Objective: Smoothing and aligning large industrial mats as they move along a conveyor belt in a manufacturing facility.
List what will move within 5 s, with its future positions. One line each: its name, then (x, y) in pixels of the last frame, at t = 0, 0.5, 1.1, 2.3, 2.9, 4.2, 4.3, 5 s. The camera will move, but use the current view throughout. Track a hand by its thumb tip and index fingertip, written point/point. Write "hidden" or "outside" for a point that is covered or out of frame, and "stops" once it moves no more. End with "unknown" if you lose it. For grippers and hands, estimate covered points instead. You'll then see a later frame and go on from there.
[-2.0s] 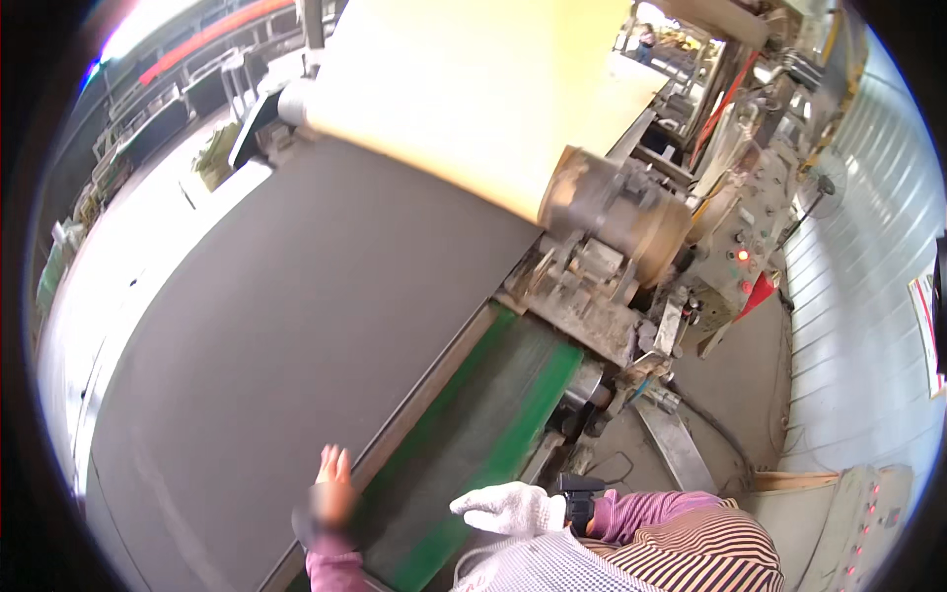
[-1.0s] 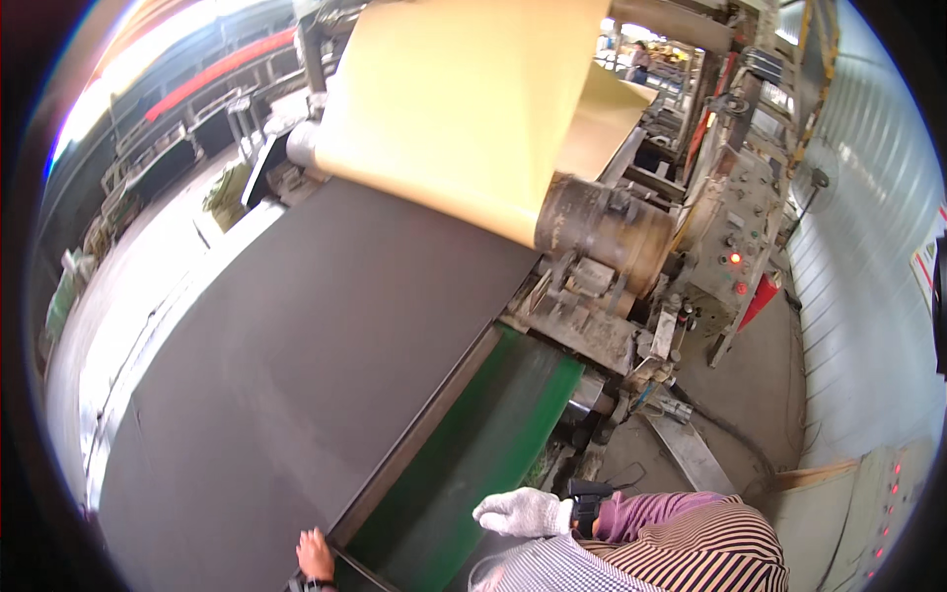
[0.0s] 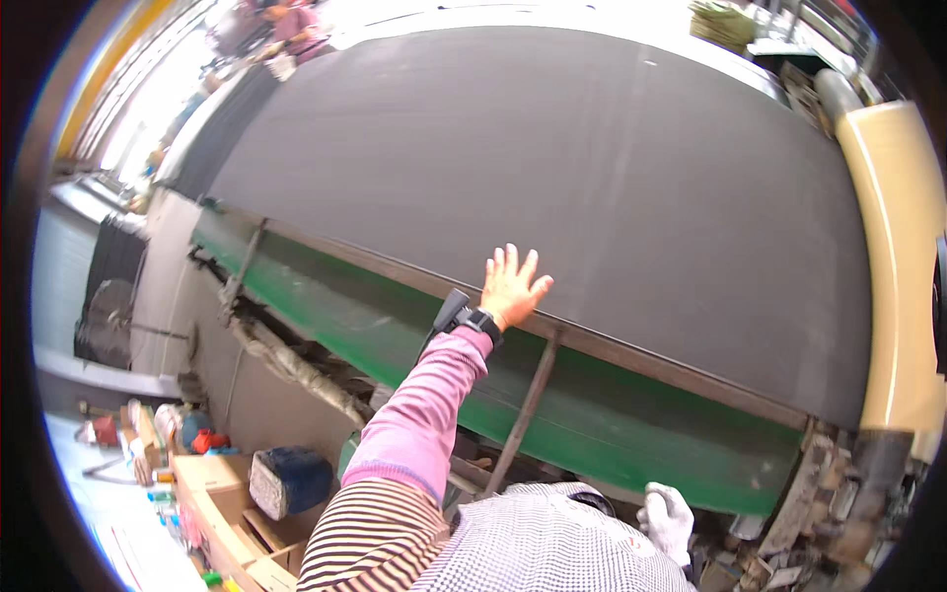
large dark gray mat: (695, 222) (805, 269) (805, 269) hidden hidden hidden hidden hidden
large dark gray mat: (363, 148) (501, 156) (659, 215) (719, 266) (749, 263) (774, 256) stops
large dark gray mat: hidden hidden hidden (887, 507) (887, 507) (380, 177) (396, 170) (751, 244)
left hand: (547, 284)/(529, 256) (498, 286)/(505, 281) (474, 275)/(461, 279) (499, 281)/(485, 285) (508, 292)/(515, 281) (578, 310)/(559, 293) (550, 295)/(540, 290) (487, 271)/(479, 266)
right hand: (651, 498)/(648, 491) (642, 497)/(638, 490) (640, 497)/(635, 488) outside (669, 543)/(670, 521) (642, 490)/(635, 484) (643, 487)/(636, 482) (628, 498)/(620, 488)

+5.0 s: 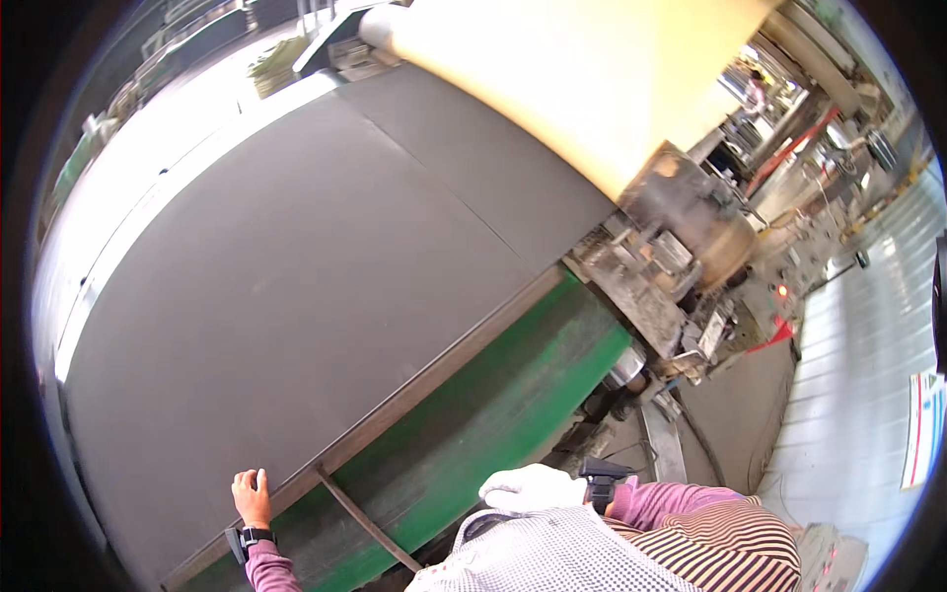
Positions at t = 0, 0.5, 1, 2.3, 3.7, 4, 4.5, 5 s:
large dark gray mat: (289, 296) (435, 220) (386, 241) (259, 307) (470, 178) (470, 178) hidden hidden
large dark gray mat: hidden (86, 459) (86, 459) (86, 459) (252, 321) (300, 284) (373, 239) (349, 253)
left hand: (261, 473)/(255, 475) (345, 414)/(333, 407) (328, 419)/(312, 401) (321, 430)/(305, 437) (260, 479)/(259, 481) (257, 487)/(252, 476) (351, 419)/(343, 406) (287, 438)/(285, 436)
right hand: (493, 499)/(488, 494) (507, 487)/(499, 485) (507, 487)/(499, 484) (518, 487)/(512, 486) (488, 500)/(485, 495) (495, 492)/(489, 488) stops

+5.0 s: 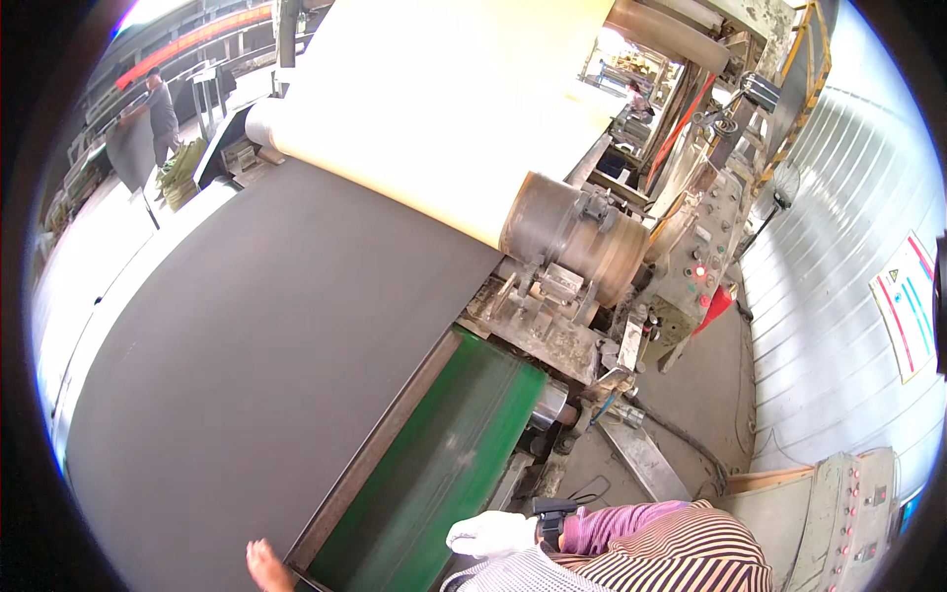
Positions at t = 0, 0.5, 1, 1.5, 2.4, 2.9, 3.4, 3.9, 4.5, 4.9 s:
large dark gray mat: (274, 363) (239, 393) (218, 427) (234, 379) (234, 379) (234, 379) hidden hidden hidden hidden
large dark gray mat: hidden hidden hidden hidden (191, 458) (244, 399) (284, 355) (307, 329) (295, 343) (270, 359)
left hand: (269, 537)/(268, 536) (300, 519)/(297, 528) (275, 550)/(274, 552) (239, 576)/(243, 584) outside (277, 564)/(271, 558) (346, 475)/(339, 469) (282, 547)/(272, 529) (275, 548)/(268, 534) (288, 543)/(283, 542)
right hand: (461, 545)/(461, 545) (460, 550)/(458, 547) (471, 536)/(469, 534) (455, 527)/(454, 526) (455, 545)/(454, 540) (450, 549)/(448, 547) (460, 537)/(457, 537) (478, 524)/(472, 525) (493, 529)/(484, 527) (476, 537)/(472, 535)

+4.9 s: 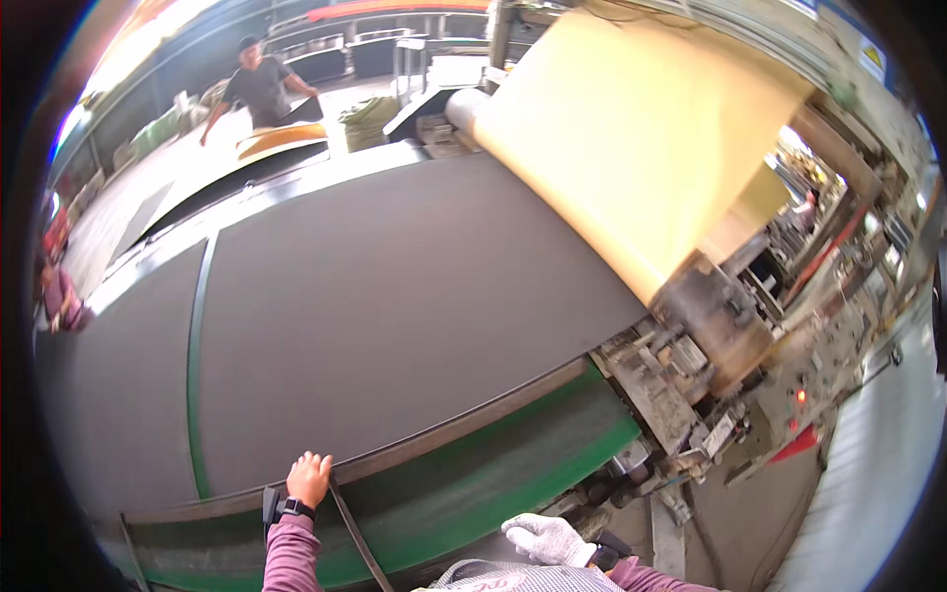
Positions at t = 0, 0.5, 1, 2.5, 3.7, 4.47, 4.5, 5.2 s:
large dark gray mat: (407, 311) (391, 314) (445, 296) hidden hidden hidden hidden hidden
large dark gray mat: (126, 392) (126, 392) (225, 371) (294, 332) (450, 313) (423, 300) (423, 301) (477, 285)
large dark gray mat: hidden hidden hidden (209, 378) (209, 378) (209, 378) (209, 378) (261, 359)
left hand: (326, 465)/(321, 462) (375, 449)/(362, 436) (238, 505)/(214, 492) (411, 458)/(391, 455) (309, 476)/(316, 462) (412, 452)/(401, 434) (411, 450)/(397, 431) (222, 500)/(208, 487)
right hand: (512, 534)/(506, 532) (468, 474)/(461, 471) (392, 448)/(396, 435) (448, 244)/(448, 216) (509, 525)/(494, 532) (493, 476)/(485, 476) (486, 468)/(479, 467) (404, 421)/(417, 394)

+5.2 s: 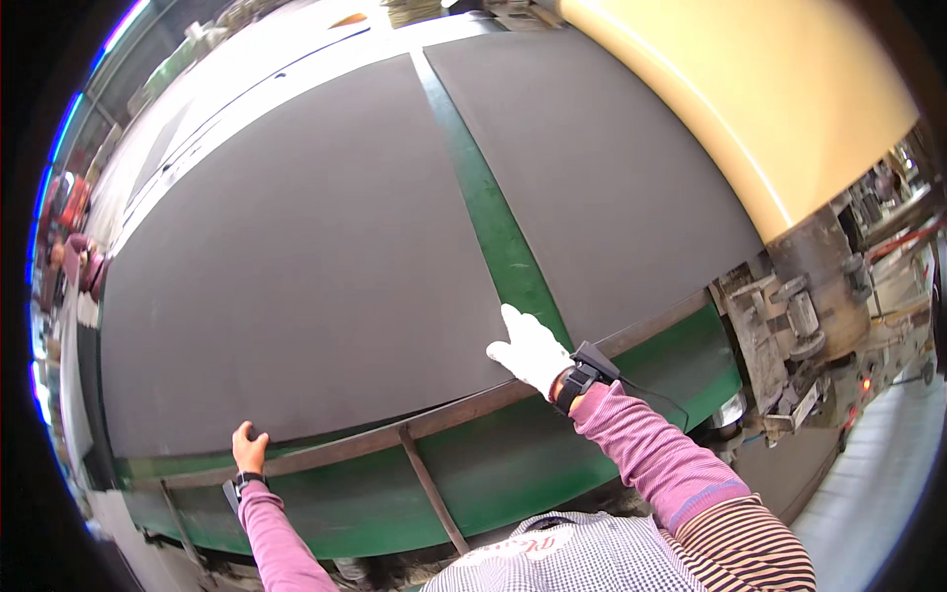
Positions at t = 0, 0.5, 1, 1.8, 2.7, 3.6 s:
large dark gray mat: (303, 274) (482, 219) (596, 202) (353, 259) (551, 216) (537, 188)
large dark gray mat: hidden (116, 361) (116, 361) (116, 361) (116, 361) (257, 321)
left hand: (264, 436)/(248, 423) (351, 414)/(349, 393) (423, 400)/(423, 385) (388, 393)/(371, 399) (403, 383)/(392, 369) (282, 421)/(280, 430)
right hand: (498, 346)/(513, 309) (608, 312)/(624, 294) (696, 273)/(702, 270) (618, 493)/(603, 485) (608, 491)/(593, 479) (491, 372)/(485, 349)

